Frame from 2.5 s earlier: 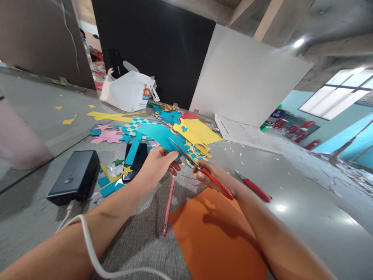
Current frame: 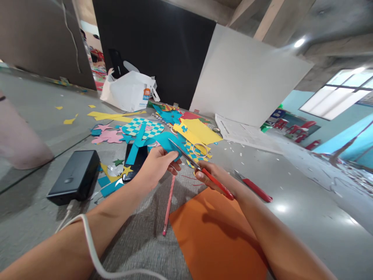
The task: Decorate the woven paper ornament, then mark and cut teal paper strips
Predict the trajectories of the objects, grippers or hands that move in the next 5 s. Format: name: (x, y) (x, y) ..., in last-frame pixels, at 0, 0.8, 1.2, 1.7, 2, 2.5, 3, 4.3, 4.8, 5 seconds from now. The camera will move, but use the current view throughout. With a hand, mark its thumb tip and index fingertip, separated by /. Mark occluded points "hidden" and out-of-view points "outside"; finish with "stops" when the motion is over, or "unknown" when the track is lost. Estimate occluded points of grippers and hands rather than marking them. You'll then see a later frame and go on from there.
wide teal paper strip: (167, 141) (165, 140) (160, 140) (150, 150) stops
left hand: (182, 153)/(181, 160) (170, 143)/(163, 148) (170, 147)/(170, 148) (176, 151)/(178, 150) stops
right hand: (192, 175)/(198, 176) (193, 173)/(199, 176) (197, 168)/(200, 173) (198, 164)/(198, 171) stops

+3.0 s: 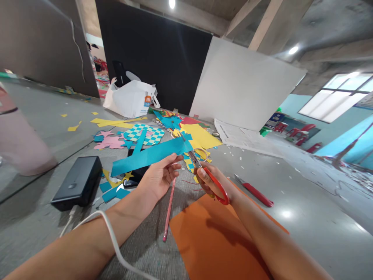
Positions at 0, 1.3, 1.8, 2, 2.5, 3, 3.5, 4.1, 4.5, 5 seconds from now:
wide teal paper strip: (153, 156) (152, 154) (153, 154) (153, 154) (158, 144) (164, 142) (164, 138) (165, 137) (170, 142) (170, 140)
left hand: (176, 156)/(178, 155) (175, 155)/(177, 155) (175, 154)/(178, 155) (176, 154)/(179, 155) (176, 149)/(171, 154) (172, 147)/(163, 152) (167, 145)/(159, 156) (168, 143)/(163, 153) (174, 146)/(168, 155) (180, 147)/(171, 156)

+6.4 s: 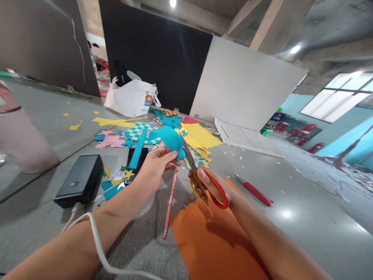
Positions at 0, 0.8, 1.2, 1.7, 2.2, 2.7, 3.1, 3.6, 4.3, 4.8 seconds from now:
wide teal paper strip: (169, 138) (167, 143) (164, 144) (157, 144) (154, 150) (155, 149) (155, 150) (155, 150) (162, 139) (163, 133)
left hand: (184, 151)/(173, 157) (188, 155)/(179, 160) (188, 155)/(184, 163) (189, 157)/(184, 166) (180, 151)/(177, 158) (178, 150)/(175, 160) (180, 151)/(176, 160) (180, 150)/(177, 160) (179, 150)/(170, 155) (174, 148)/(167, 148)

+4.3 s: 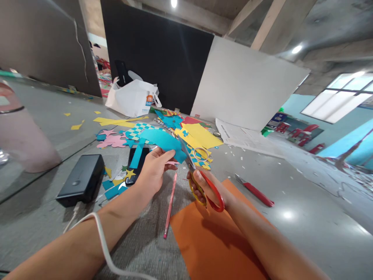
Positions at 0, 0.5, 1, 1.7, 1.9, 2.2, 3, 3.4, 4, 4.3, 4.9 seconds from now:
wide teal paper strip: (163, 139) (165, 133) (172, 140) (172, 141) (172, 141) (172, 141) (175, 141) stops
left hand: (180, 150)/(171, 155) (175, 148)/(168, 148) (175, 147)/(175, 139) (175, 146)/(176, 140) (174, 147)/(175, 141) (174, 146)/(177, 142) (171, 146)/(170, 142) (171, 149)/(174, 139) stops
right hand: (194, 169)/(190, 180) (194, 170)/(189, 181) (195, 172)/(191, 184) (196, 170)/(190, 184) (196, 170)/(190, 184) (196, 172)/(191, 185) stops

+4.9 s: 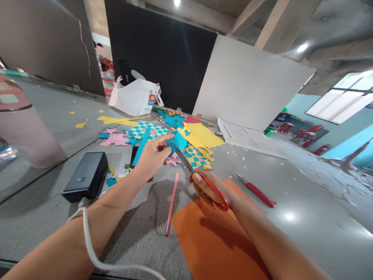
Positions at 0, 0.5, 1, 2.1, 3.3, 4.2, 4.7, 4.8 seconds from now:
wide teal paper strip: (178, 141) (178, 141) (178, 140) (172, 139) (172, 143) (171, 142) (169, 140) (169, 140)
left hand: (172, 149)/(176, 137) (172, 149)/(176, 136) (172, 149)/(175, 136) (178, 150)/(170, 144) (181, 150)/(168, 154) stops

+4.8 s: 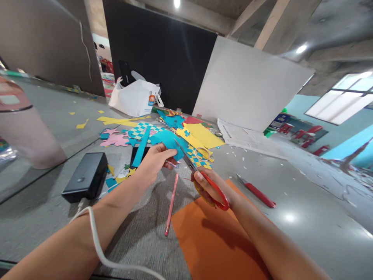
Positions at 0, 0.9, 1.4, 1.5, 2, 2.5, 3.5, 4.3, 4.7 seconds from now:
wide teal paper strip: (169, 140) (170, 142) (171, 139) (172, 139) (176, 138) (177, 141) (177, 144) stops
left hand: (180, 150)/(169, 155) (180, 151)/(169, 154) (179, 149)/(171, 153) (179, 149)/(171, 152) (176, 146)/(169, 146) (173, 145)/(172, 138) (173, 145)/(177, 140) stops

